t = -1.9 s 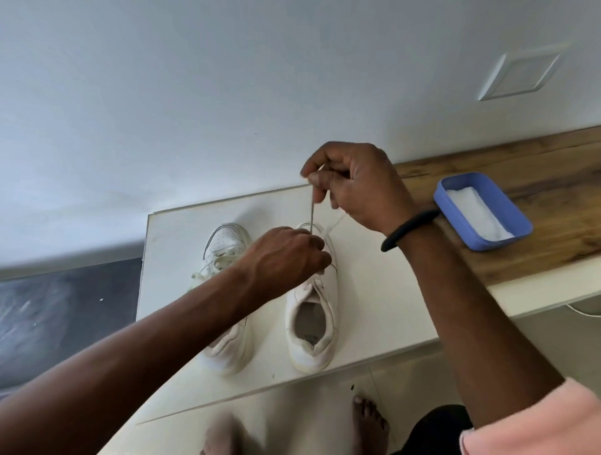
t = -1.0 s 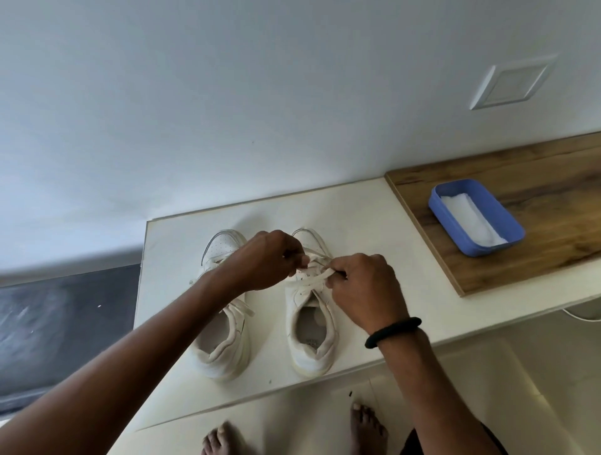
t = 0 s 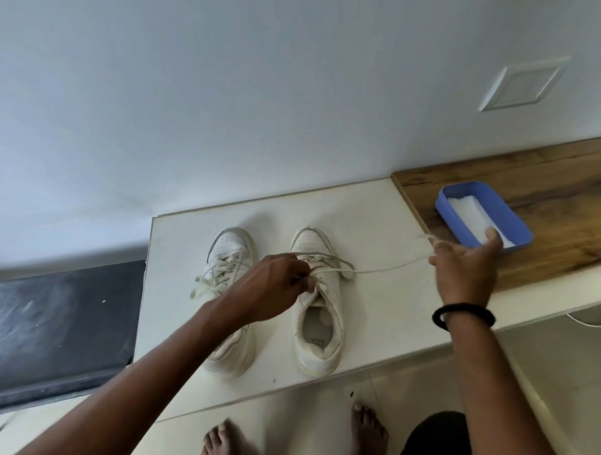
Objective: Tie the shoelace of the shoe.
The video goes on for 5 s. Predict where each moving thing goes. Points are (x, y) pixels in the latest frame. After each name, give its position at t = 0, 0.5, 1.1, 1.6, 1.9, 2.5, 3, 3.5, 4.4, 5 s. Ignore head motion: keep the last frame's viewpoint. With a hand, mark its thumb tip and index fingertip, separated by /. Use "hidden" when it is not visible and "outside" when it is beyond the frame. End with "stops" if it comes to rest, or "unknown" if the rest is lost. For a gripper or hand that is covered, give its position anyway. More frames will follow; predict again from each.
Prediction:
white shoelace: (338, 270) (316, 276) (320, 276) (325, 273) (332, 272) (316, 278) (321, 285) (316, 290) (328, 293) (325, 293)
left hand: (314, 277)/(306, 287) (310, 269)/(302, 281) (316, 272)/(321, 272) (310, 269)/(312, 283) (307, 271)/(310, 283) (308, 271)/(310, 283) (297, 289)/(296, 291) (232, 275)/(234, 277) (306, 291)/(301, 295) (275, 280)/(279, 290)
right hand: (440, 244)/(470, 230) (309, 283)/(307, 272) (311, 292)/(315, 285) (348, 262)/(356, 276) (424, 234)/(426, 249) (316, 300)/(315, 277) (361, 277)/(358, 287) (368, 284)/(362, 293) (365, 283)/(362, 293) (384, 281)/(386, 297)

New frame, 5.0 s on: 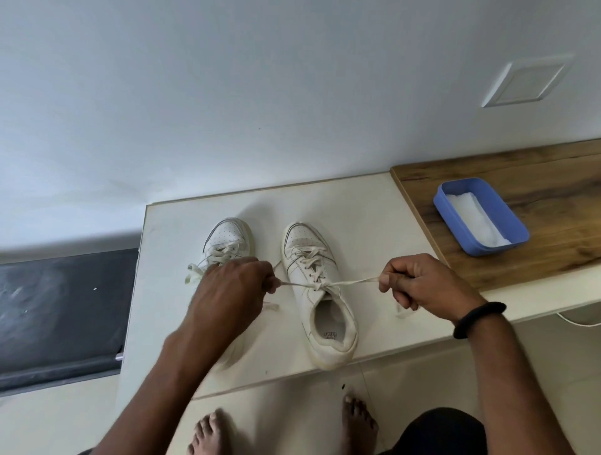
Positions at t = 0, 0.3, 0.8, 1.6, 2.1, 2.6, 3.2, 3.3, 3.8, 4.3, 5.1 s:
white shoelace: (320, 285) (322, 284) (319, 261) (319, 272) (321, 270) (320, 270) (321, 274) (321, 274) (312, 282) (315, 276) (324, 285)
left hand: (269, 272)/(273, 282) (289, 251)/(296, 267) (304, 263)/(301, 254) (319, 272)/(314, 265) (317, 264)/(319, 268) (313, 262)/(309, 266) (316, 264)/(313, 268) (317, 263)/(314, 269) (304, 256)/(302, 270) (310, 259)/(308, 273) (280, 275)/(273, 283)
right hand: (380, 275)/(381, 291) (396, 262)/(391, 272) (344, 247)/(329, 250) (331, 275)/(318, 261) (327, 258)/(326, 271) (322, 266)/(317, 270) (323, 274)/(324, 292) (324, 274)/(324, 293) (318, 280)/(323, 282) (316, 273)/(319, 278) (386, 297)/(386, 302)

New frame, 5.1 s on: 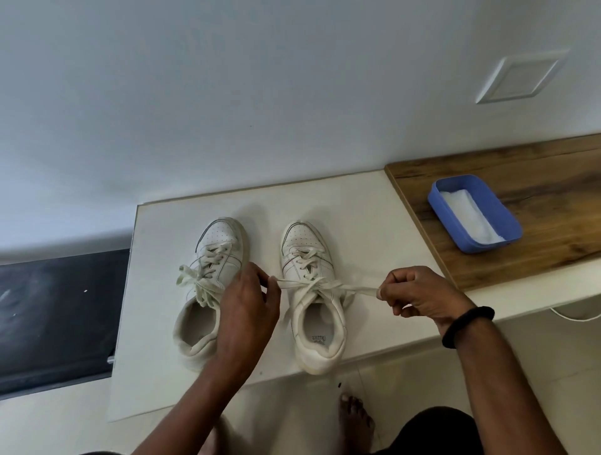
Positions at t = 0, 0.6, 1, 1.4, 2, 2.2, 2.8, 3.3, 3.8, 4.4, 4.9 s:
left hand: (273, 276)/(266, 284) (255, 289)/(252, 291) (255, 290)/(252, 291) (261, 285)/(253, 290) (305, 285)/(302, 284) (287, 274)/(286, 277) (312, 281)/(310, 279) (315, 291)/(309, 288) (313, 291)/(310, 286) stops
right hand: (380, 296)/(381, 301) (391, 295)/(393, 297) (395, 298)/(393, 298) (379, 310)/(380, 315) (328, 289)/(330, 284) (353, 273)/(352, 273) (395, 250)/(384, 219) (338, 268)/(327, 267) (329, 287)/(327, 285) (327, 284)/(332, 286) (321, 286)/(328, 289)

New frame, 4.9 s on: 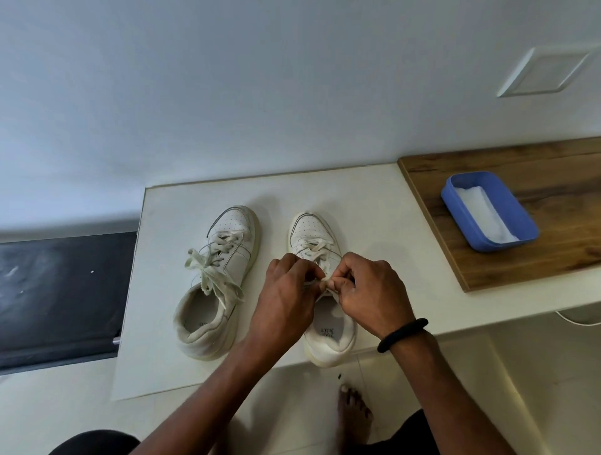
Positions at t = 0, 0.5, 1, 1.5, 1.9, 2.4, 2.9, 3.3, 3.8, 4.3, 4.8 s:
left hand: (322, 283)/(321, 274) (321, 279)/(320, 270) (318, 282)/(320, 274) (319, 282)/(321, 276) (309, 275)/(316, 269) (309, 264)/(312, 265) (312, 274)/(311, 275) (310, 273)/(316, 263) (315, 272)/(312, 267) (322, 277)/(322, 271) (317, 275)/(314, 271)
right hand: (330, 277)/(338, 281) (333, 281)/(332, 283) (329, 283)/(326, 282) (324, 279)/(326, 274) (329, 284)/(331, 277) (333, 277)/(327, 273) stops

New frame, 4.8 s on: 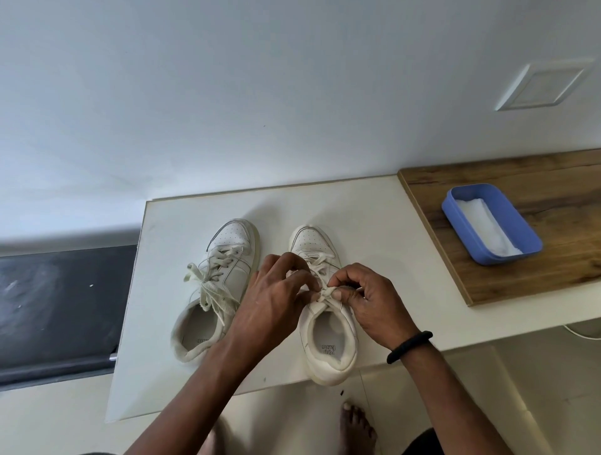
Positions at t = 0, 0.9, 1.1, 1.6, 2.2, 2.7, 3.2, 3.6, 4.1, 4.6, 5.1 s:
left hand: (318, 290)/(315, 286) (321, 292)/(321, 290) (322, 296)/(319, 290) (316, 289)/(317, 288) (319, 290)/(317, 290) (321, 296)/(317, 299) (310, 286)/(312, 283) (316, 294)/(319, 289) (322, 297)/(314, 295) (304, 286)/(311, 290) (318, 291)/(329, 286)
right hand: (334, 290)/(330, 287) (333, 290)/(331, 287) (333, 290)/(331, 287) (334, 290)/(330, 285) (334, 290)/(330, 287) (329, 292)/(330, 289) (328, 294)/(330, 290) (329, 295)/(330, 291) (328, 299)/(334, 295) (333, 303)/(339, 299) (333, 304)/(332, 306)

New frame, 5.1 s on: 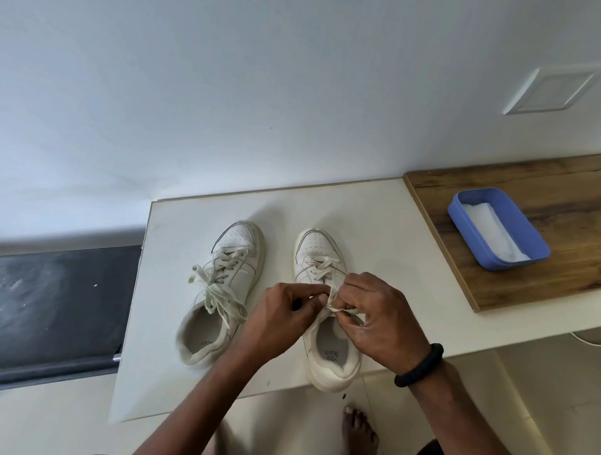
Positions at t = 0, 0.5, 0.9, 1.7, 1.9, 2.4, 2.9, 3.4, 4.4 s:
left hand: (324, 294)/(335, 290) (327, 291)/(327, 295) (301, 276)/(301, 282) (268, 282)/(265, 282) (327, 297)/(330, 272) (308, 292)/(306, 288) (259, 277)/(269, 274) (288, 250)/(286, 243) (320, 293)/(324, 289)
right hand: (338, 308)/(338, 310) (333, 306)/(335, 306) (343, 304)/(341, 290) (352, 294)/(348, 285) (339, 294)/(338, 283) (342, 306)/(342, 301) (380, 288)/(375, 285) (356, 264)/(354, 252) (338, 293)/(334, 288)

